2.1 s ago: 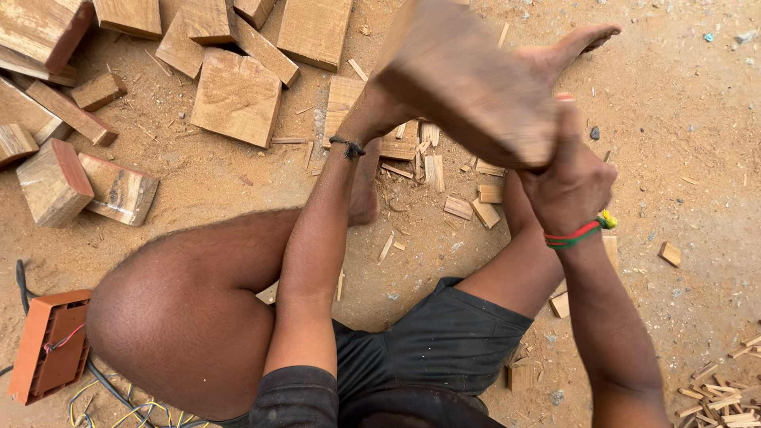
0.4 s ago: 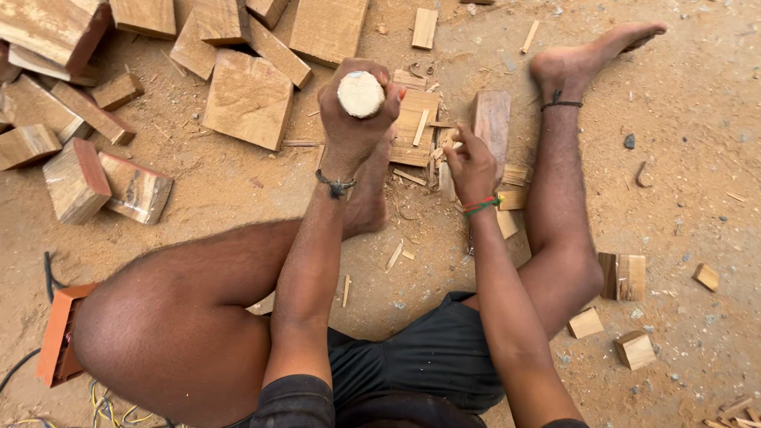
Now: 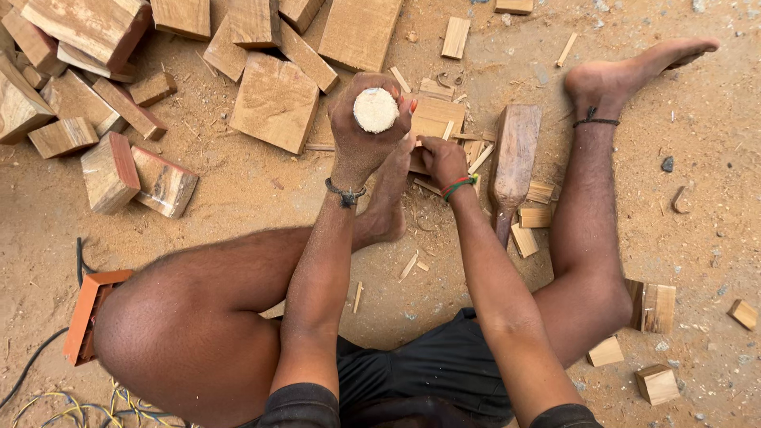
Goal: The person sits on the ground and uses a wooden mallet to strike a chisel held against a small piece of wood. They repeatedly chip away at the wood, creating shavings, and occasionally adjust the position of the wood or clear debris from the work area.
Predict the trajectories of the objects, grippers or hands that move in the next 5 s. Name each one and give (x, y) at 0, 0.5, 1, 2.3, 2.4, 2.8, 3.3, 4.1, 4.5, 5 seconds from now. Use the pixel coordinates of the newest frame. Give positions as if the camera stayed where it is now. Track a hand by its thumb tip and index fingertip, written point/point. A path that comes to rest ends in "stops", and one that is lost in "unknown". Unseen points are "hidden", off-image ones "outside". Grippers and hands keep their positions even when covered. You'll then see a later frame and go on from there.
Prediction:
wooden-handled chisel: (375, 111) (379, 114) (385, 113) (459, 119) (467, 115) (449, 129) (431, 124) (399, 114) (418, 122) (456, 118)
left hand: (412, 103)/(392, 91) (413, 104)/(393, 93) (424, 103)/(406, 91) (476, 139)/(471, 107) (474, 140)/(471, 109) (462, 151)/(461, 114) (446, 141)/(439, 110) (435, 120)/(422, 110) (447, 130)/(431, 114) (470, 132)/(468, 101)
right hand: (424, 151)/(417, 139) (420, 146)/(416, 135) (422, 145)/(422, 136) (529, 37)/(521, 56) (426, 69)/(449, 93) (413, 23)/(438, 64) (364, 68)/(405, 99) (457, 148)/(465, 142) (464, 131)/(469, 135) (446, 142)/(459, 149)

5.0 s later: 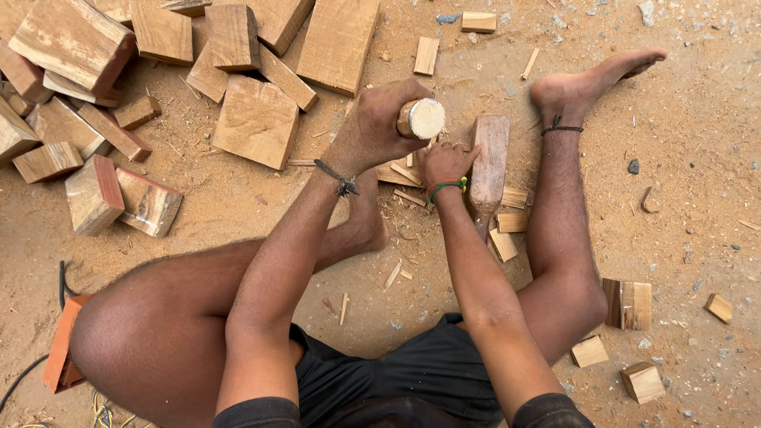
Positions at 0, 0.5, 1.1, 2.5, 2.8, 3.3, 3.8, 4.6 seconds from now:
wooden-handled chisel: (419, 119) (414, 127) (391, 137) (404, 133) (394, 124) (405, 151) (425, 167) (409, 144)
thin split wood strip: hidden hidden hidden hidden hidden (468, 206) outside hidden
left hand: (434, 132)/(428, 101) (420, 136)/(415, 107) (399, 146)/(392, 119) (413, 149)/(404, 119) (404, 135)/(388, 109) (414, 156)/(407, 130) (425, 178)/(425, 150) (419, 154)/(412, 130)
right hand: (424, 147)/(438, 154) (417, 146)/(425, 142) (405, 182)/(413, 172) (473, 190)/(466, 187) (445, 169)/(442, 166) (483, 191)/(475, 188) outside (506, 204)/(509, 198)

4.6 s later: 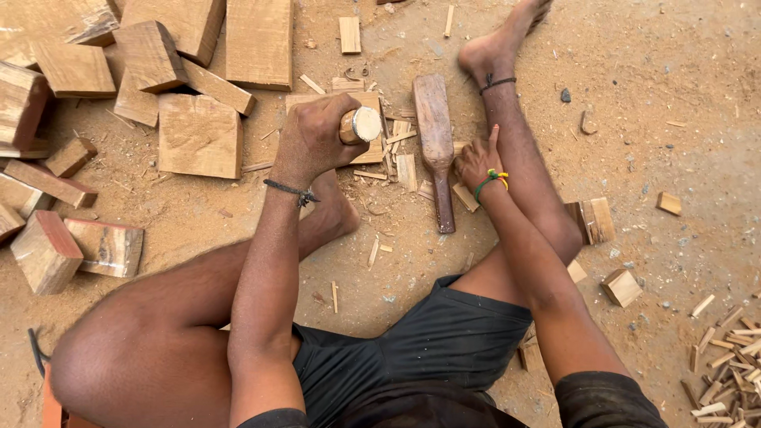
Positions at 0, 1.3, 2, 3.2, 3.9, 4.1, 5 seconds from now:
wooden mallet: (435, 137) (435, 137) (435, 137) (421, 134) (416, 136) (411, 132) (373, 95)
wooden-handled chisel: (359, 126) (353, 110) (364, 112) (376, 114) (387, 108) (348, 87) (374, 84)
left hand: (371, 134)/(358, 113) (368, 122)/(349, 94) (373, 123)/(359, 95) (391, 134)/(380, 101) (392, 120)/(381, 92) (375, 102)/(361, 74) (387, 112)/(379, 85)
right hand: (464, 168)/(465, 162) (378, 148)/(378, 137) (368, 143)/(372, 129) (427, 173)/(450, 171) (425, 171)/(448, 171) (432, 174)/(445, 177) (475, 143)/(496, 123)

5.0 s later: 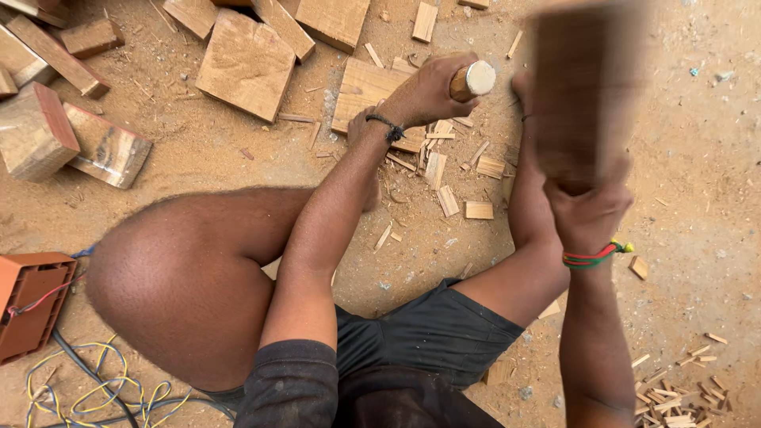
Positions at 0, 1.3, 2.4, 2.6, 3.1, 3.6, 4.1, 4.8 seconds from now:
wooden mallet: (583, 101) (683, 224) (607, 92) (513, 91) (665, 102) (633, 109) (685, 117) (621, 115)
wooden-handled chisel: (472, 81) (473, 114) (465, 85) (443, 93) (454, 78) (466, 86) (443, 69) (441, 80)
left hand: (473, 113)/(475, 84) (474, 137)/(478, 110) (470, 108)/(469, 82) (457, 111)/(456, 89) (464, 103)/(461, 62) (473, 109)/(474, 80) (460, 90)/(454, 59) (460, 102)/(452, 73)
right hand: (558, 173)/(590, 163) (590, 216)/(614, 224) (569, 175)/(648, 145) (541, 167)/(596, 112) (574, 178)/(649, 153) (560, 182)/(649, 157) (582, 166)/(665, 150) (558, 189)/(638, 156)

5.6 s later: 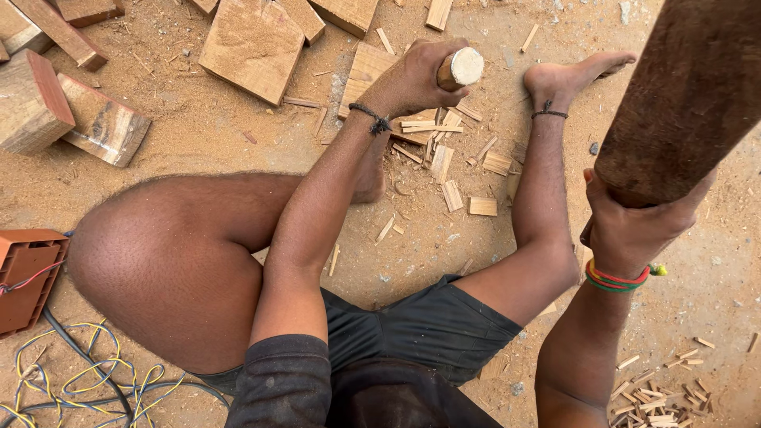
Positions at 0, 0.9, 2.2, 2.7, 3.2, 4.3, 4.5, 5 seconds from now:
wooden mallet: (678, 107) (486, 87) (585, 289) (556, 291) (505, 352) hidden hidden hidden
wooden-handled chisel: (459, 70) hidden (391, 88) (403, 64) (425, 21) (308, 67) (311, 68) (313, 82)
bunch of split wood sticks: (426, 126) (426, 126) (426, 126) (426, 126) (426, 126) (426, 126) (426, 126) (421, 84)
left hand: (468, 97)/(471, 54) (449, 103)/(453, 76) (418, 86)/(405, 64) unknown
right hand: (586, 178)/(689, 154) (525, 170)/(574, 109) (542, 305)/(553, 302) (519, 311)/(543, 314) (568, 280)/(556, 260) (535, 196)/(550, 199) (422, 124)/(435, 85) (425, 103)/(426, 84)

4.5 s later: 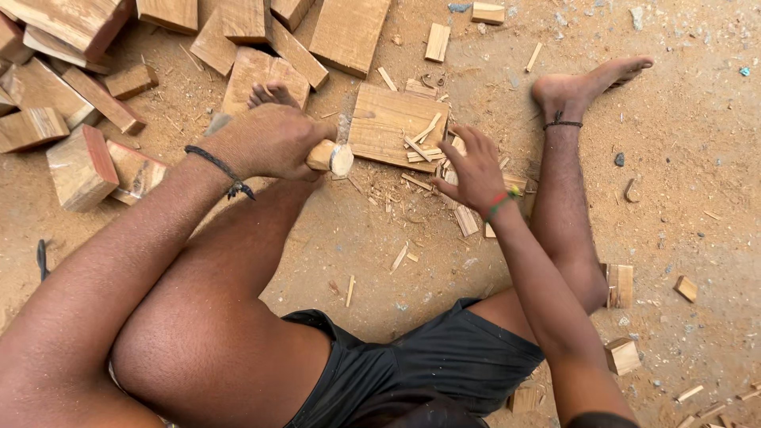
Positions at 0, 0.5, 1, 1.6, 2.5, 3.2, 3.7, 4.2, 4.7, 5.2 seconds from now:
wooden-handled chisel: (329, 158) (333, 165) (325, 157) (298, 149) (306, 155) (309, 139) (348, 139) (398, 172) (448, 184) (458, 160)
bunch of split wood sticks: (426, 145) (440, 135) (438, 144) (456, 133) (448, 128) (542, 212) (587, 360) outside hidden hidden
left hand: (323, 171)/(323, 143) (324, 174)/(324, 149) (316, 158)/(316, 139) (291, 161)/(301, 137) (293, 169)/(299, 146) (304, 162)/(301, 130) (346, 180)/(345, 131) (390, 198)/(397, 162) (436, 213)/(446, 174) (451, 195)/(466, 149)
right hand: (439, 183)/(447, 148) (445, 154)/(444, 136) (450, 156)/(451, 136) (463, 142)/(468, 133) (449, 138)/(457, 113) (530, 221)/(542, 217) (581, 368)/(591, 370) outside (708, 352)/(719, 350) (632, 294)/(642, 286)

